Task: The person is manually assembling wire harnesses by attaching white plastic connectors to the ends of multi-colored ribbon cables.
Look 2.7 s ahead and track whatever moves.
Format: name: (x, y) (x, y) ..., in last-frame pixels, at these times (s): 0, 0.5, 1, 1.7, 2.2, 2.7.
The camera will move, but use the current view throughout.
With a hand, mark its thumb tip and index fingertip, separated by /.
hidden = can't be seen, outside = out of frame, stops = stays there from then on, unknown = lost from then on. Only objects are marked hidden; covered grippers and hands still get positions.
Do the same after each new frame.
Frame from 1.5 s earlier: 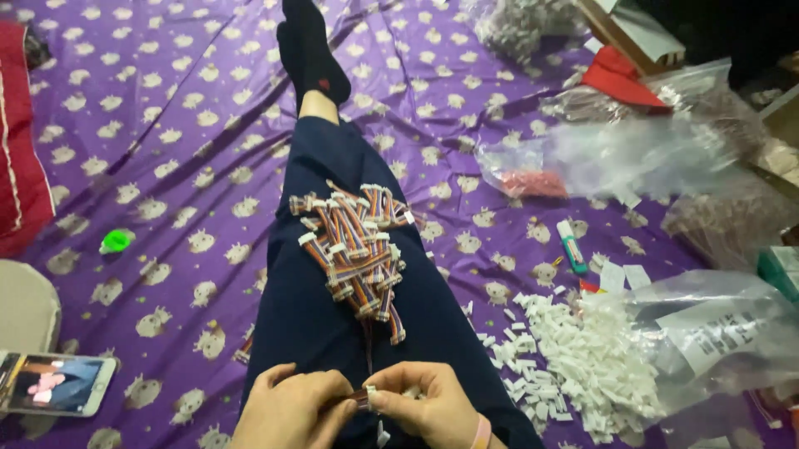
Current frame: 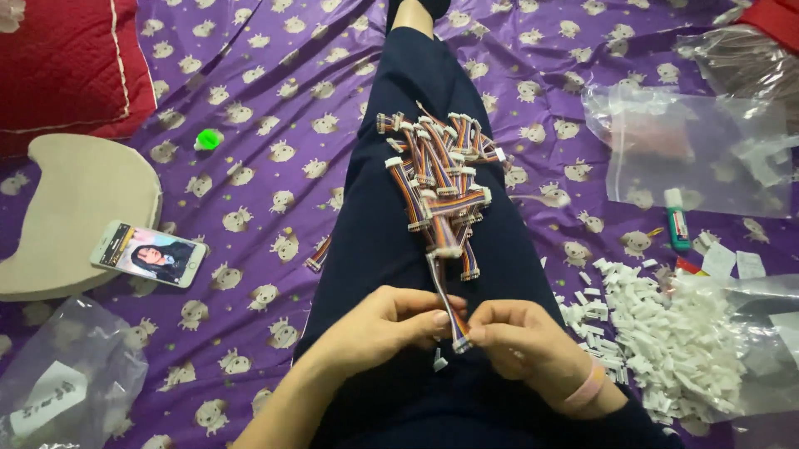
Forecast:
multi-colored ribbon cable with white connectors: hidden hidden (437, 232) (456, 263) (457, 281) (456, 283)
left hand: (448, 318)/(469, 310) (460, 320)/(467, 323) (424, 240)/(430, 232) (457, 291)/(465, 281) (452, 292)/(465, 290) (456, 313)/(445, 317)
right hand: (468, 333)/(475, 343) (463, 323)/(457, 354) (455, 327)/(441, 343) (462, 315)/(446, 324) (474, 314)/(472, 336) (464, 322)/(472, 357)

